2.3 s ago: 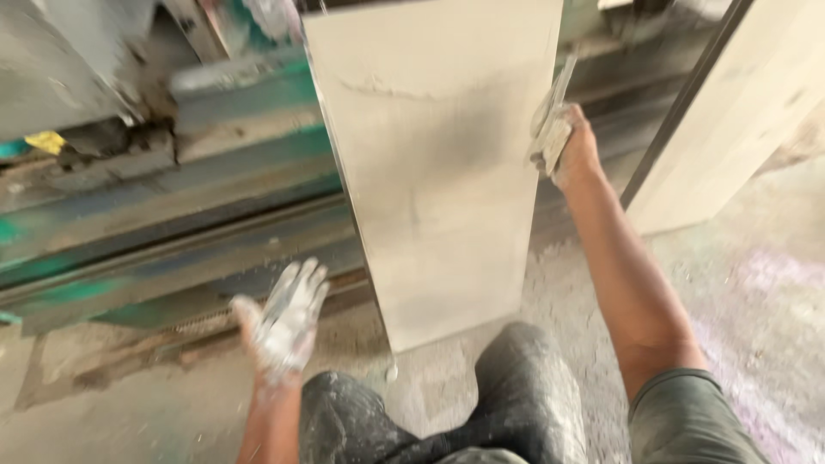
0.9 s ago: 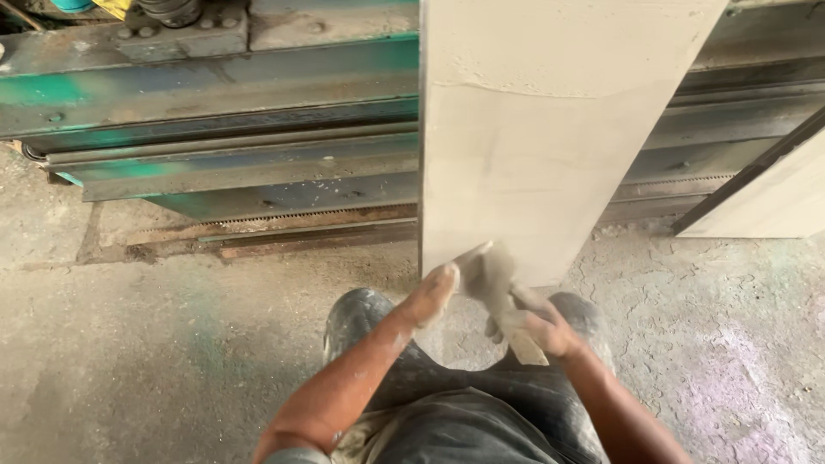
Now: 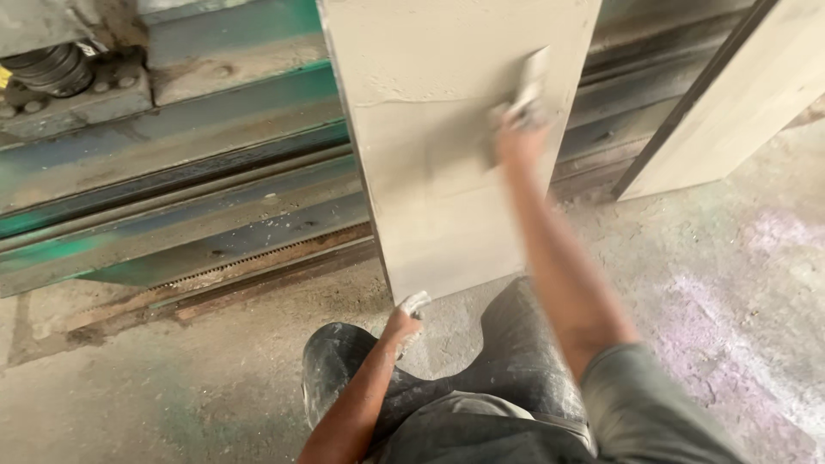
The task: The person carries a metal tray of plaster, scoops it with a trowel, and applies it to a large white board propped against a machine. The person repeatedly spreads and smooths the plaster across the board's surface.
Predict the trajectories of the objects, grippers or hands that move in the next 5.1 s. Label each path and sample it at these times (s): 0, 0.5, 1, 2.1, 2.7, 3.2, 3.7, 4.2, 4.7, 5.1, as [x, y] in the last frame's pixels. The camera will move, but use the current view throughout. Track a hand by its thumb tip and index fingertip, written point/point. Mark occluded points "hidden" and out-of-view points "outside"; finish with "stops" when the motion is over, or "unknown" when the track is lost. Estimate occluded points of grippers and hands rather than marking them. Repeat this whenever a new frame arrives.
plaster-covered metal trowel: [526, 95] [349, 123] [394, 121] outside outside [617, 35] [560, 118] [603, 106] outside outside
left hand: [421, 320]/[429, 289] [459, 288]/[461, 259] [436, 305]/[432, 285] [311, 121]/[301, 90] [285, 83]/[276, 88] [273, 82]/[259, 90] [273, 90]/[256, 82] [278, 85]/[272, 86] [286, 90]/[280, 81] [286, 88]/[282, 79]
right hand: [497, 107]/[529, 101] [298, 139]/[358, 121] [387, 172]/[378, 118] [419, 37]/[383, 6] [660, 12]/outside [614, 89]/[595, 68] [575, 158]/[562, 139] [600, 125]/[608, 90] outside outside

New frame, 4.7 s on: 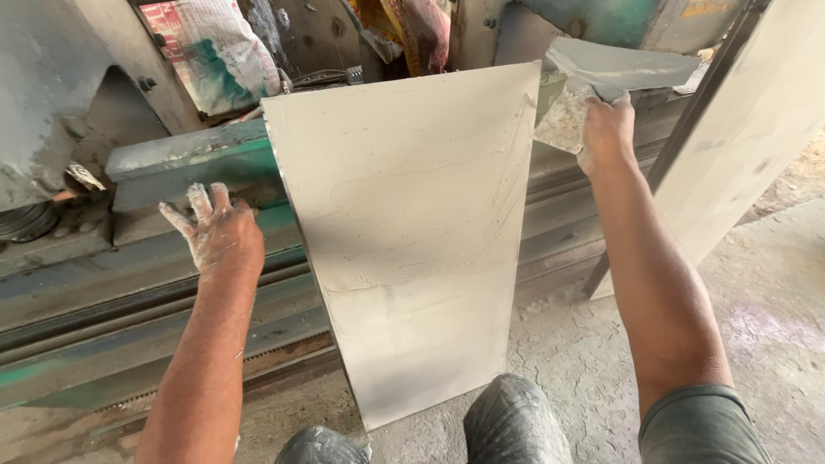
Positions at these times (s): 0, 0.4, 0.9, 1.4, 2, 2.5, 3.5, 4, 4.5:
plaster-covered metal trowel: [601, 85] [595, 81] [474, 106] [389, 242] [377, 364] [378, 189] [548, 113] [549, 247] [491, 418]
left hand: [245, 230]/[241, 221] [245, 229]/[242, 219] [254, 226]/[248, 204] [258, 216]/[253, 206] [327, 344]/[377, 315] [357, 342]/[348, 309] [420, 355]/[390, 370] [407, 344]/[429, 318] [371, 317]/[418, 299]
right hand: [587, 99]/[601, 85] [577, 93]/[595, 77] [457, 133]/[475, 117] [379, 245]/[378, 214] [414, 380]/[384, 351] [414, 235]/[376, 212] [582, 139]/[558, 128] [552, 281]/[548, 254] [506, 434]/[481, 404]

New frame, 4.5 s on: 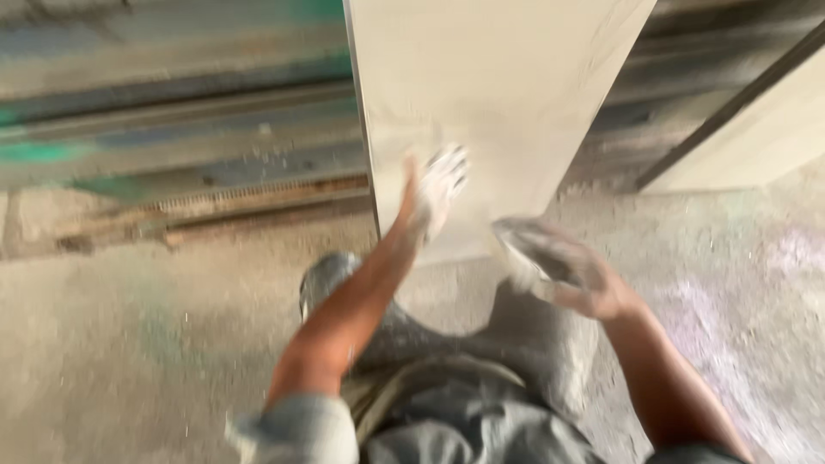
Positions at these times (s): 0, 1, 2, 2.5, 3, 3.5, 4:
plaster-covered metal trowel: [531, 255] outside [412, 159] [456, 266] [568, 168] [410, 118] [312, 187]
left hand: [414, 138]/[466, 131] [322, 203]/[382, 188] [324, 229]/[360, 200] [407, 210]/[446, 201] [382, 220]/[410, 231] [406, 227]/[424, 237] [277, 227]/[338, 198]
right hand: [542, 272]/[525, 240] outside [417, 175]/[432, 150] [459, 270]/[442, 264] [584, 159]/[558, 164] [374, 116]/[431, 121] [341, 222]/[319, 176]

